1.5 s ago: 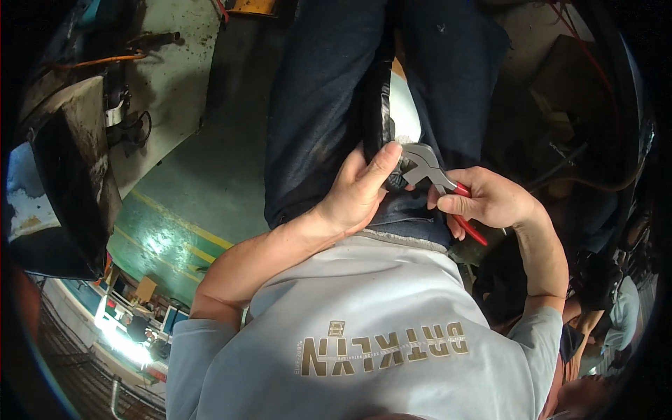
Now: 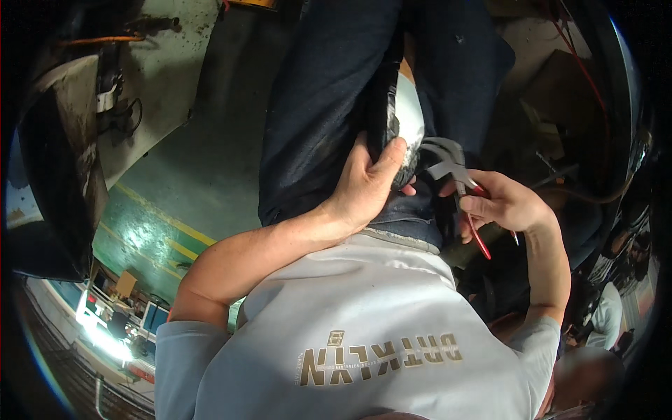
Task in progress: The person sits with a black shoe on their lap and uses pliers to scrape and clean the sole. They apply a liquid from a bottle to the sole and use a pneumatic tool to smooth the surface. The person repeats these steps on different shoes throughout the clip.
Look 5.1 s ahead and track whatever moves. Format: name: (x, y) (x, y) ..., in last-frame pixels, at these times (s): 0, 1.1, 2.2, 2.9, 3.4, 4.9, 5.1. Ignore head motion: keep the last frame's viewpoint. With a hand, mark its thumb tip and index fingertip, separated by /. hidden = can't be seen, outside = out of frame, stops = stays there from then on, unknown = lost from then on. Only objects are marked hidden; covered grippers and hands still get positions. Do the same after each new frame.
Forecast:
black leather lace-up shoe: (399, 115) (401, 118) (394, 120) (391, 117) (391, 112) (452, 46) (446, 53)
red-handled pliers: (462, 181) (432, 146) (428, 157) (435, 154) (514, 98) hidden hidden
left hand: (401, 140)/(405, 139) (410, 154)/(407, 146) (342, 115)/(400, 121) (341, 111)/(403, 122) (344, 110)/(402, 125) (372, 17)/(395, 14) (374, 0)/(407, 5)
right hand: (457, 198)/(442, 194) (447, 170)/(435, 127) (446, 182)/(431, 137) (430, 187)/(425, 137) (520, 148)/(539, 88) (417, 138)/(514, 87) (398, 153)/(491, 96)

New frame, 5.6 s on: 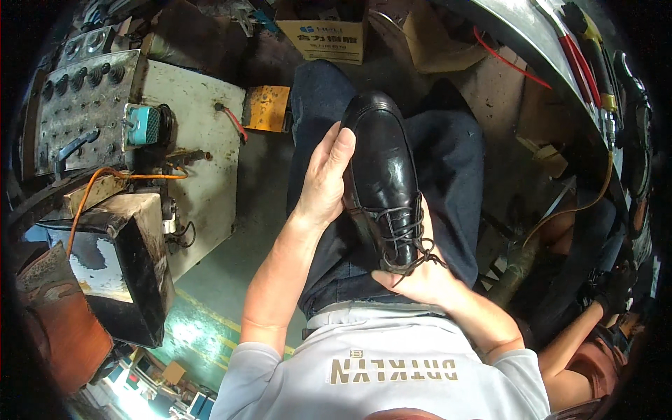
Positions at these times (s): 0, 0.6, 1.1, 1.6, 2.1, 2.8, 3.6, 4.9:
black leather lace-up shoe: (382, 176) (387, 192) (390, 188) (426, 193) (427, 201) (365, 193) (591, 54) (578, 2)
left hand: (345, 127)/(372, 121) (395, 167)/(380, 130) (380, 161)/(371, 130) (336, 121)/(401, 117) (365, 124)/(413, 135) (367, 115)/(450, 124) (378, 171)/(391, 175) (442, 184)/(446, 174)
right hand: (380, 271)/(423, 188) (435, 146)/(415, 130) (438, 187)/(422, 154) (482, 227)/(383, 236) (438, 207)/(396, 243) (486, 260)/(405, 253) unknown

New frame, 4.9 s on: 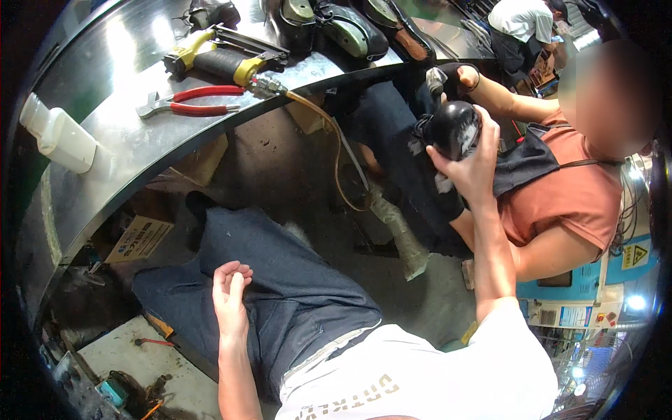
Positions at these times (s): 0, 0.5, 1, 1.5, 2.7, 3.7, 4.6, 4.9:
black leather lace-up shoe: (452, 129) (216, 294) (196, 326) (196, 322) (195, 329) (199, 306) (219, 319) (221, 308)
red-handled pliers: (187, 103) (187, 103) (187, 103) (186, 92) (213, 331) (171, 139) (161, 119) (158, 114)
whitish plastic glue bottle: (61, 136) (61, 136) (61, 136) (61, 136) (61, 136) (61, 136) (87, 147) (177, 245)
left hand: (239, 274)/(238, 263) (208, 306)/(189, 269) (177, 346)/(163, 335) (189, 333)/(162, 323) (180, 340)/(175, 326) (206, 313)/(185, 307) (178, 312)/(179, 301) (186, 296)/(185, 286)
right hand: (434, 146)/(477, 105) (256, 313)/(215, 237) (195, 130)/(179, 102) (181, 104)/(189, 79) (213, 336)/(218, 347) (178, 151)/(177, 135) (70, 138)/(74, 110) (207, 273)/(171, 211)

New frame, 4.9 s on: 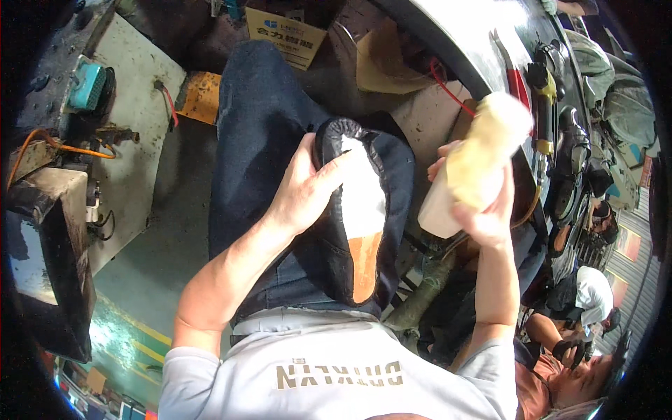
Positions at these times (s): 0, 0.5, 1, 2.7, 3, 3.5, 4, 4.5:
black leather lace-up shoe: (355, 208) (371, 214) (372, 215) (323, 201) (322, 189) (306, 186) (307, 200) (294, 185)
whitish plastic glue bottle: (472, 168) (433, 185) (435, 187) (499, 9) stops
left hand: (348, 157)/(344, 145) (386, 172)/(364, 150) (389, 174)/(361, 145) (296, 143)/(304, 147) (305, 156)/(309, 153) (294, 172)/(295, 164) (254, 172)/(273, 163) (228, 176)/(243, 158)
right hand: (452, 210)/(470, 133) (434, 215)/(444, 160) (446, 218)/(451, 163) (336, 198)/(337, 154) (319, 184)/(337, 141) (306, 205)/(325, 159) (350, 194)/(366, 153) (508, 89)/(518, 84)

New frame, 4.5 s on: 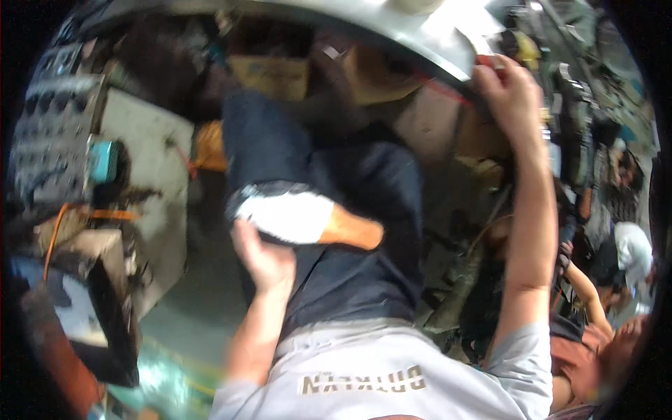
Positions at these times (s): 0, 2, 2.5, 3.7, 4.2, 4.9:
black leather lace-up shoe: (297, 216) (290, 227) (306, 235) (319, 229) stops
red-handled pliers: (485, 61) (325, 236) (327, 255) (495, 78) stops
yellow and black pneumatic nail gun: (523, 50) (523, 50) (523, 50) (523, 50) (553, 124) (396, 243)
left hand: (237, 222)/(247, 203) (255, 209)/(257, 204) (261, 215)/(262, 208) (301, 243)/(277, 215) (326, 247)/(294, 213) (331, 251)/(302, 216)
right hand: (476, 64)/(486, 55) (327, 253)/(324, 237) (332, 273)/(334, 261) (525, 55)/(537, 43) (582, 118)/(579, 118) (393, 285)/(385, 266)

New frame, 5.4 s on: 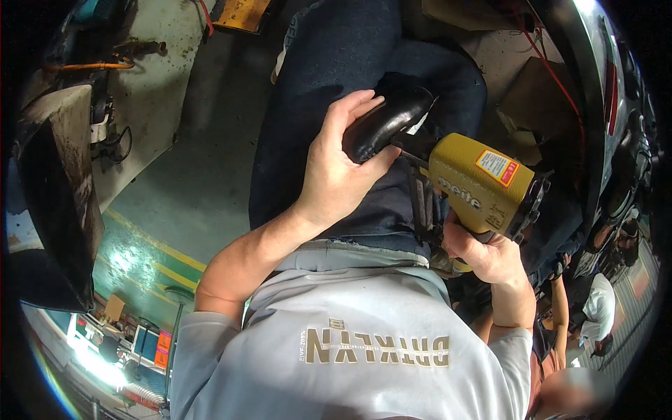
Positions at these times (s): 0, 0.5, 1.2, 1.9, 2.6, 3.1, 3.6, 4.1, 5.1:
black leather lace-up shoe: (386, 121) (390, 127) (396, 131) (400, 130) (392, 87) (392, 92) (434, 122) (420, 125) (396, 118)
red-handled pliers: (611, 86) (611, 86) (611, 86) (611, 86) (607, 66) (547, 146) (579, 108) (547, 107) hidden
yellow and black pneumatic nail gun: (478, 187) (465, 220) (452, 232) (649, 152) (625, 116) stops
left hand: (394, 152)/(373, 95) (401, 160)/(377, 100) (407, 164)/(384, 109) (378, 176)/(355, 56) (350, 14)/(392, 22) outside/(420, 15) (477, 50)/(471, 62) (456, 45)/(463, 55) outside/(417, 13)
right hand: (448, 235)/(445, 209) (434, 263)/(436, 234) (426, 276)/(435, 219) (627, 161)/(634, 152) (603, 68)/(609, 65) (554, 135)/(535, 124) (556, 116)/(556, 83) (518, 134)/(536, 93) (523, 152)/(534, 120)

